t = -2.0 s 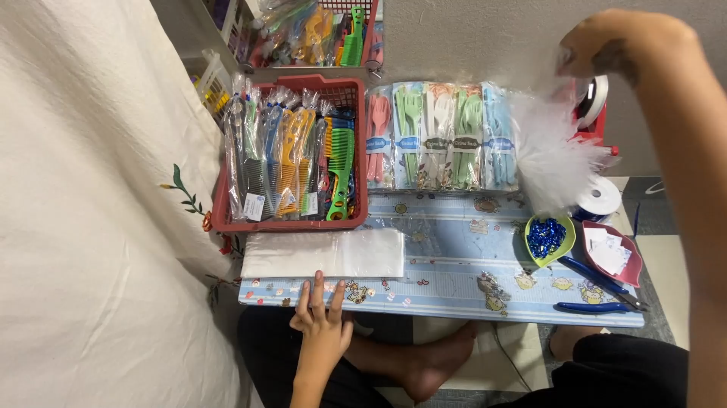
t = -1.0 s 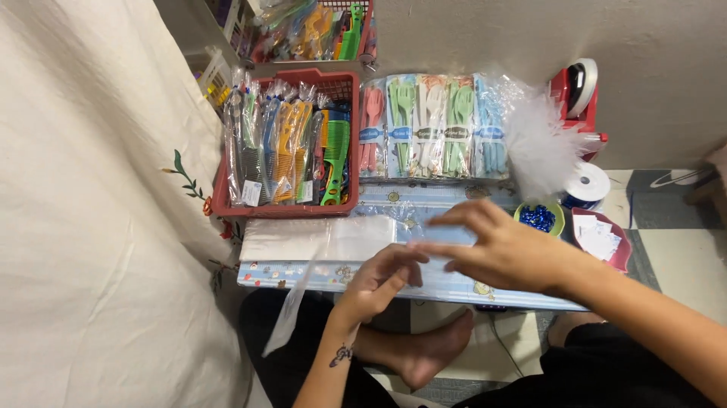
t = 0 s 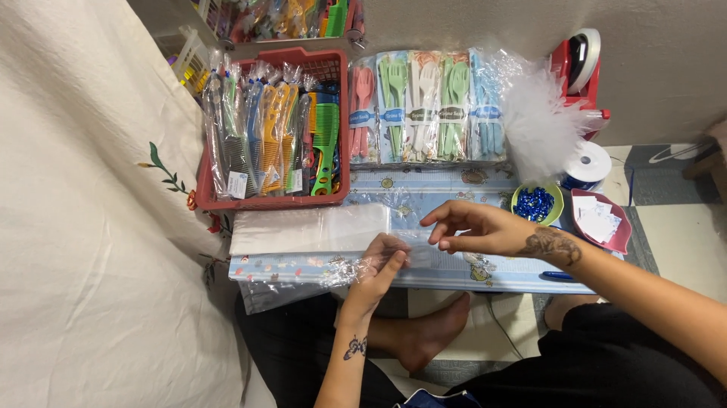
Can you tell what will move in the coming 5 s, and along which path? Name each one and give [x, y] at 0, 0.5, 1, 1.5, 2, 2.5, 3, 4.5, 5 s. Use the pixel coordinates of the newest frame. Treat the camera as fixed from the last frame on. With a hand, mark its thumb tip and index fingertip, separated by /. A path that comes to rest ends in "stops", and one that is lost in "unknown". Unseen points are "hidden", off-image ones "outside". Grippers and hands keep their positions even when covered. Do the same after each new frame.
clear plastic bag: [335, 275] [337, 272] [324, 284] [333, 294] [333, 293] [330, 299] [327, 292] [319, 279] [309, 295]
left hand: [403, 251]/[407, 248] [409, 260]/[410, 253] [399, 273]/[401, 266] [395, 281]/[397, 276] [395, 279]/[395, 270] [390, 287]/[391, 282] [383, 282]/[383, 277] [376, 270]/[378, 266] [377, 270]/[376, 271]
right hand: [443, 244]/[425, 223] [587, 299]/[589, 311] [593, 377]/[596, 366] [571, 344]/[604, 374] [574, 406]/outside outside [471, 384]/[505, 373] unknown

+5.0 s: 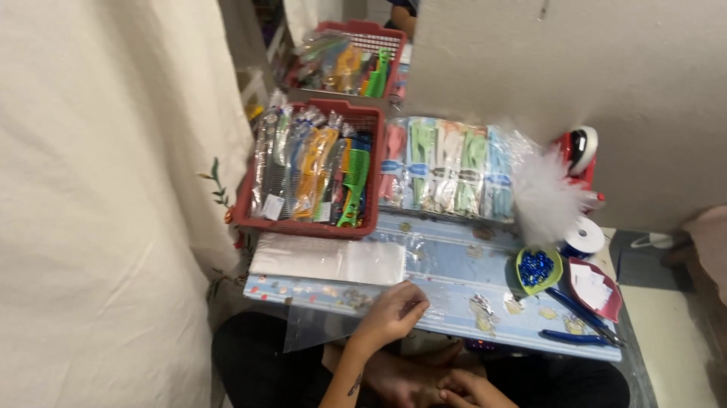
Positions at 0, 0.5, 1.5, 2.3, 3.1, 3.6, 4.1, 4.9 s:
clear plastic bag: [358, 317] [401, 308] [426, 303] [421, 304] [406, 302] [332, 366] [313, 354] [385, 289]
green comb: [357, 186] [357, 186] [357, 186] [357, 186] [357, 186] [357, 186] [377, 175] [540, 298]
left hand: [424, 307]/[422, 307] [454, 319]/[448, 317] [462, 324]/[452, 322] [455, 305]/[456, 308] [446, 302]/[448, 305] [369, 367]/[389, 380] [351, 353]/[371, 365] [434, 287]/[431, 282]
right hand: [445, 395]/[445, 392] [453, 305]/[457, 304] [480, 268]/[474, 269] [646, 310]/[651, 295] [616, 302]/[622, 282] [425, 218]/[418, 214] [387, 197]/[362, 195] [580, 335]/[599, 327]

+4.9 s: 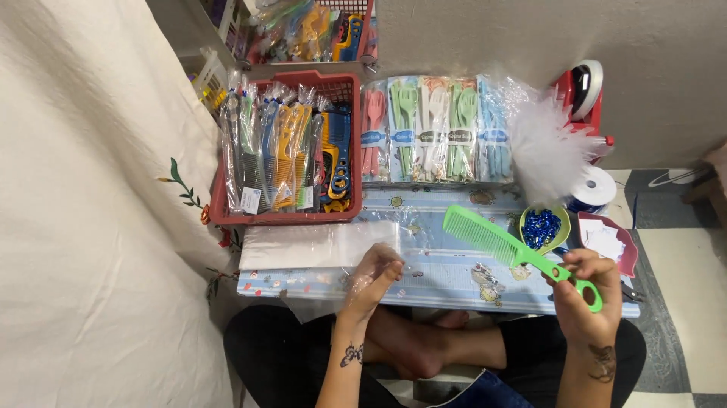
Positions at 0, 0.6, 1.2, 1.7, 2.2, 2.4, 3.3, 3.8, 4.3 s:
clear plastic bag: [350, 278] [346, 273] [345, 274] [347, 277] [359, 279] [361, 272] [464, 289] [431, 295] [425, 294]
green comb: [519, 253] [488, 269] [484, 272] [483, 281] [437, 259] [384, 257] [464, 292] [430, 299] [422, 298]
left hand: [401, 266]/[398, 260] [403, 263]/[399, 263] [401, 263]/[398, 264] [406, 264]/[404, 266] [435, 276]/[414, 283] [434, 276]/[416, 271] [443, 291]/[438, 274] [434, 281]/[434, 271] [435, 280]/[432, 271]
right hand: [561, 288]/[579, 277] [519, 305]/[529, 289] [516, 309]/[524, 297] [521, 314]/[530, 307] [485, 256]/[475, 248] [434, 250]/[418, 229] [437, 271]/[432, 257] [518, 272]/[516, 260] [598, 248]/[607, 225]

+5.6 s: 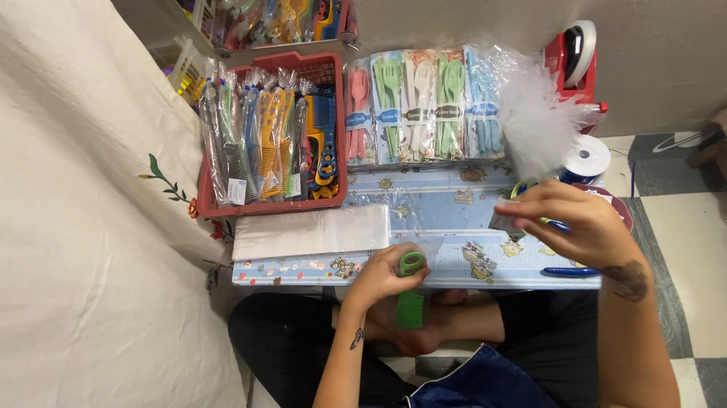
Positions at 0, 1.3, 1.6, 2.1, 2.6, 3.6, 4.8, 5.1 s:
small white paper label: [507, 219] [408, 266] [420, 287] [399, 318] [402, 323] [399, 323] [411, 319] [412, 318]
left hand: [425, 276]/[419, 262] [426, 278]/[416, 256] [413, 263]/[413, 248] [413, 257]/[411, 257] [415, 258]/[412, 259] [419, 273]/[417, 269] [408, 254]/[406, 253] [411, 252]/[409, 253]
right hand: [517, 237]/[504, 204] [420, 249]/[423, 246] [429, 244]/[431, 241] [438, 256]/[438, 251] [422, 258]/[422, 251] [434, 248]/[431, 245] stops

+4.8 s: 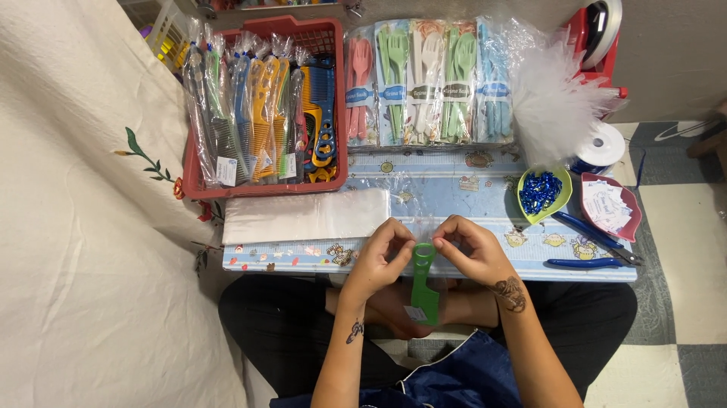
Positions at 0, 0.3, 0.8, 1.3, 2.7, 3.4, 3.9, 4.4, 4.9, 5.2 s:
clear plastic bag: [424, 283] [425, 284] [419, 282] [408, 283] [414, 290] [413, 286] [391, 297] stops
green comb: [423, 286] [422, 285] [418, 285] [407, 286] [414, 293] [412, 289] [390, 298] stops
small white paper label: [415, 313] [416, 312] [408, 308] [390, 311] [399, 320] [396, 313] [386, 317] [376, 322] stops
left hand: [413, 246]/[411, 244] [416, 244]/[414, 244] [414, 248]/[410, 247] [418, 251]/[415, 244] [419, 256]/[416, 255] [423, 254]/[419, 251] [430, 266]/[423, 261] [423, 249]/[417, 245] [428, 249]/[417, 242] [423, 253]/[417, 246]
right hand: [438, 242]/[438, 243] [437, 242]/[436, 241] [437, 244]/[433, 244] [433, 250]/[438, 249] [432, 248]/[437, 254] [429, 251]/[431, 250] [432, 257]/[438, 257] [431, 245]/[429, 232] [421, 260]/[406, 217] [422, 262]/[413, 249]

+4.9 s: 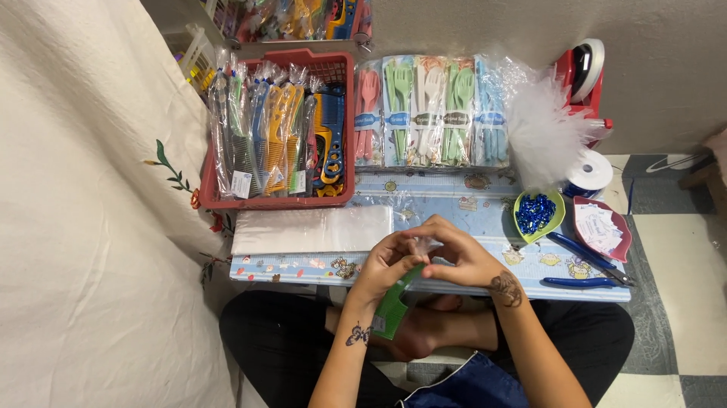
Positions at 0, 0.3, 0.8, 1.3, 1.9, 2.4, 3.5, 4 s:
clear plastic bag: [396, 299] [395, 302] [404, 211] [406, 196] [403, 198] [403, 199] [415, 196] [408, 187]
green comb: [393, 301] [393, 305] [400, 212] [403, 198] [399, 200] [400, 201] [414, 197] [405, 190]
small white paper label: [378, 324] [376, 326] [387, 251] [389, 238] [385, 238] [386, 237] [410, 236] [397, 228]
left hand: [426, 259]/[417, 252] [423, 264]/[416, 257] [419, 138]/[404, 146] [419, 122]/[409, 131] [422, 120]/[413, 130] [429, 123]/[416, 133] [415, 125]/[404, 132] [409, 118]/[402, 123]
right hand: [420, 268]/[407, 229] [421, 270]/[413, 258] [419, 124]/[415, 124] [444, 105]/[424, 103] [425, 119]/[418, 118] [431, 115]/[426, 117] [416, 124]/[418, 128] [420, 121]/[420, 126]

